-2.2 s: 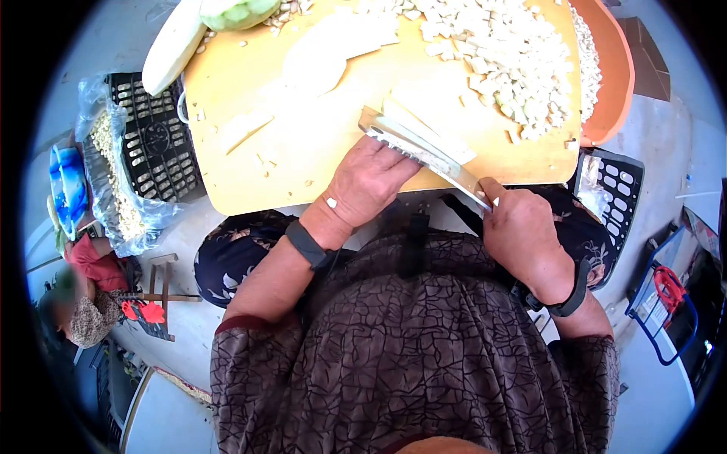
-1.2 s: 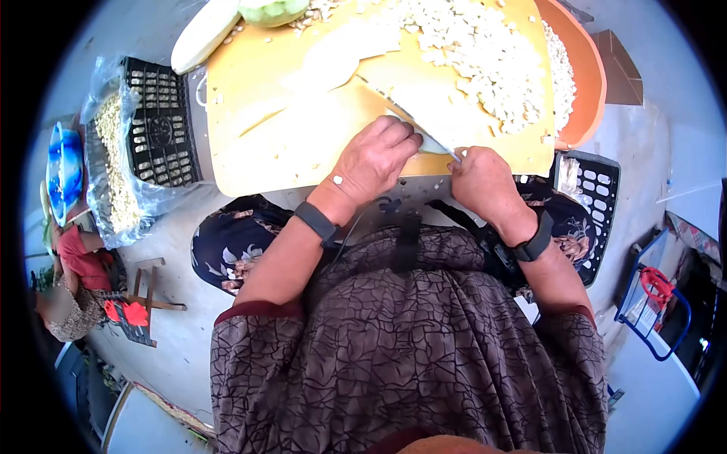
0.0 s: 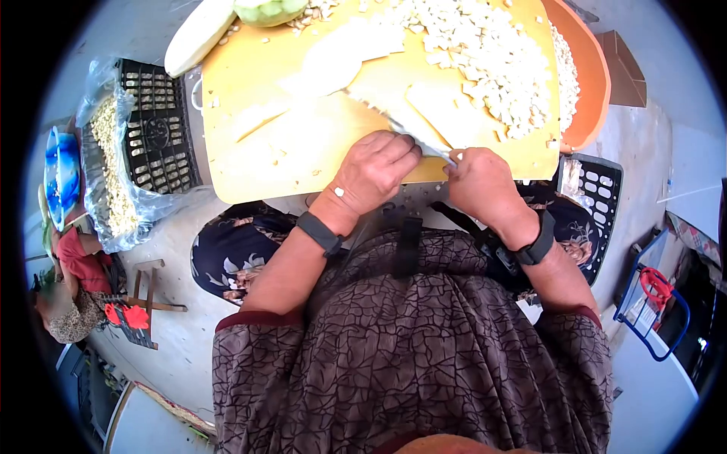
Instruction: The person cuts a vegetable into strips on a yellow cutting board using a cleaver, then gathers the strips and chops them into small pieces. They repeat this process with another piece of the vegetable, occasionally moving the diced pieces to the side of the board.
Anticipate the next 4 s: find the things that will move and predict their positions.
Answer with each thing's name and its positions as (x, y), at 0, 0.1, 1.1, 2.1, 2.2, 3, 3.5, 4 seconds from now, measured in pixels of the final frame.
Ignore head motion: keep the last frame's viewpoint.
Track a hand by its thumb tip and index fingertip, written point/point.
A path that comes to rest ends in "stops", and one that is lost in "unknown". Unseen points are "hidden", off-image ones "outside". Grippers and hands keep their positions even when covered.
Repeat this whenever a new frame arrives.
steel cleaver: (407, 131) (413, 110) (406, 112) (492, 148) (498, 150) (477, 138) (482, 137) (490, 131)
bunch of white vegetable strips: (420, 134) (420, 131) (435, 123) (438, 128) (439, 125) (410, 120) (407, 120) (412, 115)
left hand: (404, 162)/(415, 153) (403, 161)/(414, 152) (402, 158)/(412, 151) (409, 147)/(451, 118) (414, 147)/(452, 119) (405, 158)/(412, 141) (401, 156)/(409, 144) (414, 140)/(424, 122)
right hand: (453, 172)/(456, 176) (451, 167)/(459, 173) (442, 169)/(451, 173) (490, 207)/(493, 211) (494, 210)/(497, 215) (483, 193)/(489, 199) (491, 194)/(495, 192) (489, 189)/(493, 194)

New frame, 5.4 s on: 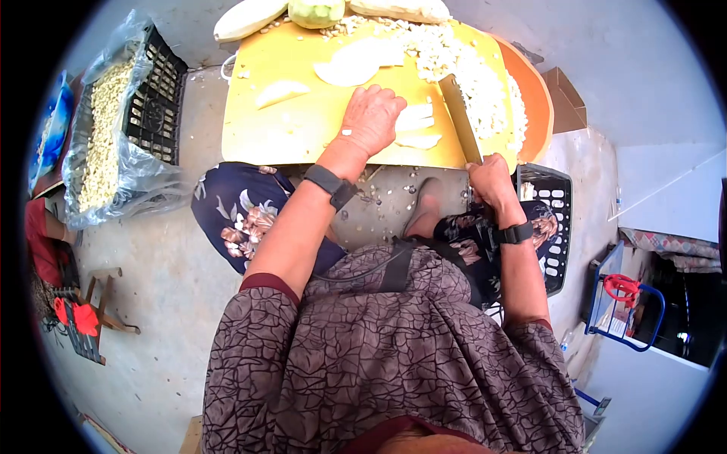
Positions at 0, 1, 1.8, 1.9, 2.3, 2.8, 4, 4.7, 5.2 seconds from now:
steel cleaver: (461, 119) (459, 123) (463, 129) (463, 131) (449, 129) (459, 125) (448, 144) (450, 134) (463, 125)
bunch of white vegetable strips: (402, 117) (378, 105) stops
narrow white vegetable strip: (418, 141) (418, 141) (431, 135) (432, 135) (431, 136) (429, 137) hidden (440, 141) (432, 141)
left hand: (389, 115)/(398, 110) (389, 118)/(391, 98) (428, 143)/(435, 135) (428, 143)/(435, 135) (428, 144)/(436, 135) (424, 144)/(431, 136) (434, 147)/(440, 139) (434, 148)/(437, 139) (424, 147)/(426, 141)
right hand: (466, 164)/(472, 180) (467, 167)/(473, 177) (475, 175)/(481, 189) (476, 178)/(482, 192) (461, 176)/(469, 187) (470, 172)/(477, 188) (467, 187)/(468, 187) (464, 179)/(469, 185) (476, 172)/(479, 184)

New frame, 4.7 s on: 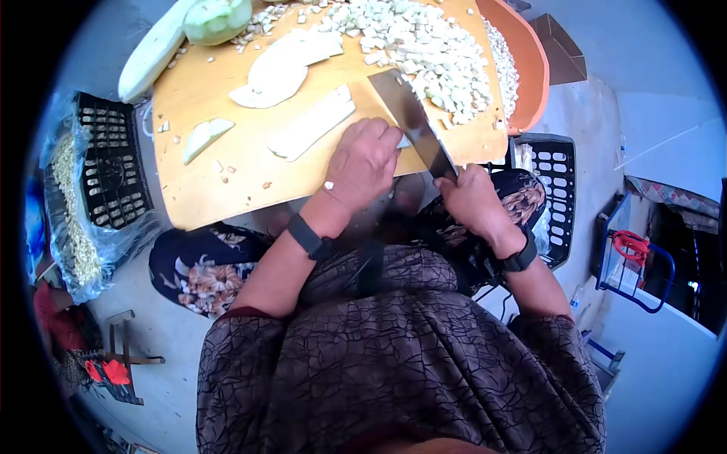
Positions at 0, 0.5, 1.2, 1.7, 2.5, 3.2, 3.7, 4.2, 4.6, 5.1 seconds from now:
steel cleaver: (415, 124) (426, 115) (409, 124) (410, 124) (415, 106) (431, 110) (402, 120) (404, 121) (403, 122) (408, 99)
bunch of white vegetable strips: (312, 124) (312, 124) (312, 124) (312, 124) (305, 122) (341, 130) (344, 129) (359, 137) stops
left hand: (393, 151)/(395, 140) (380, 153)/(381, 145) (384, 145)/(387, 142) (373, 146)/(376, 140) (355, 134)/(357, 117) (354, 146)/(351, 116) (351, 147)/(347, 116) (366, 148)/(364, 124) (366, 147)/(366, 126) (361, 152)/(357, 124)
right hand: (437, 179)/(446, 183) (449, 175)/(456, 185) (430, 178)/(445, 199) (430, 183)/(440, 201) (433, 163)/(442, 186) (446, 167)/(450, 181) (434, 174)/(446, 182) (434, 181)/(442, 185) (431, 181)/(444, 187) (431, 154)/(441, 164)

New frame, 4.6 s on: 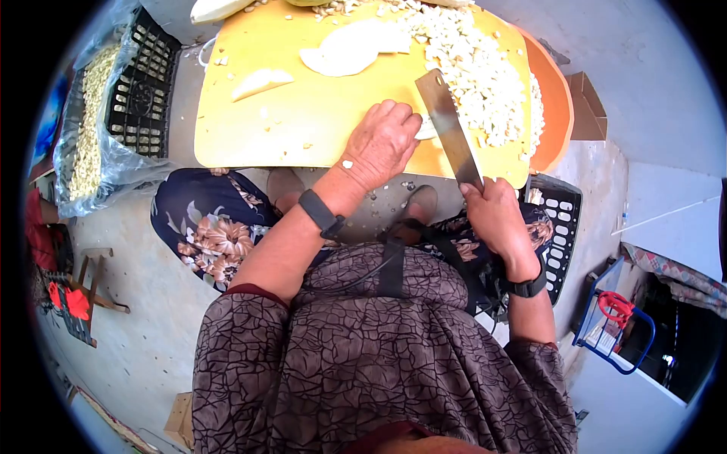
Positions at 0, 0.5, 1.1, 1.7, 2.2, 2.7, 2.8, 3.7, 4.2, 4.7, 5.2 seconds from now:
steel cleaver: (450, 128) (457, 111) (436, 123) (439, 122) (430, 99) (435, 121) (434, 121) (429, 118) (434, 105) (413, 112) (418, 118)
left hand: (411, 142)/(417, 122) (405, 144)/(410, 117) (406, 144)/(411, 122) (399, 147)/(402, 125) (405, 149)/(405, 124) (396, 150)/(398, 128) (396, 149)/(398, 128) (401, 147)/(407, 133) (396, 147)/(402, 133) (398, 146)/(402, 138) (389, 145)/(395, 136)
right hand: (463, 186)/(471, 196) (466, 164)/(470, 177) (453, 179)/(463, 190) (457, 179)/(465, 195) (441, 157)/(449, 171) (453, 179)/(462, 192) (450, 180)/(460, 192) (449, 176)/(459, 187) (451, 163)/(458, 176) (438, 168)/(448, 175) (444, 175)/(452, 190)

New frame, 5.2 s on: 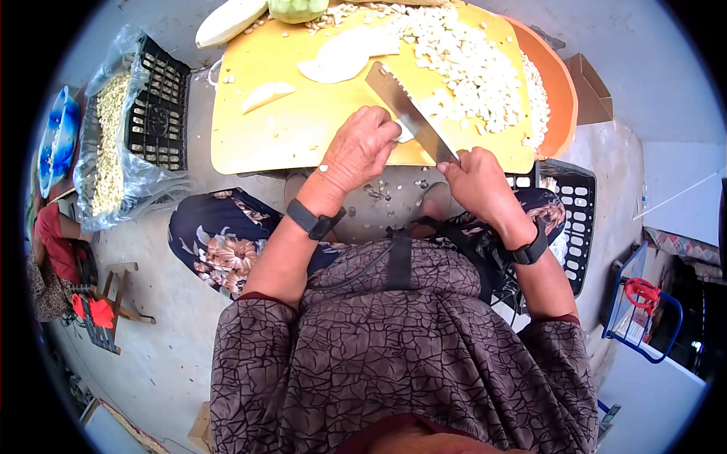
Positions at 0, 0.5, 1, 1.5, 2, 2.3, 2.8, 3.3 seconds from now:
steel cleaver: (411, 115) (404, 100) (403, 120) (395, 114) (418, 124) (421, 138) (465, 107) (458, 104)
half-moon white vegetable slice: (333, 69) (333, 69) (333, 69) (333, 69) (343, 75) (343, 75) (353, 87) (383, 119)
left hand: (388, 144)/(392, 134) (388, 144)/(394, 136) (384, 144)/(388, 141) (389, 143)/(393, 140) (338, 93)/(340, 78) (343, 98)/(346, 67) (345, 107)/(355, 81) (368, 124)/(384, 113)
right hand: (442, 166)/(453, 180) (432, 153)/(442, 160) (434, 173)/(447, 180) (425, 163)/(432, 165) (449, 180)/(460, 196) (453, 184)/(463, 193) (484, 151)/(493, 166) (481, 153)/(491, 166)

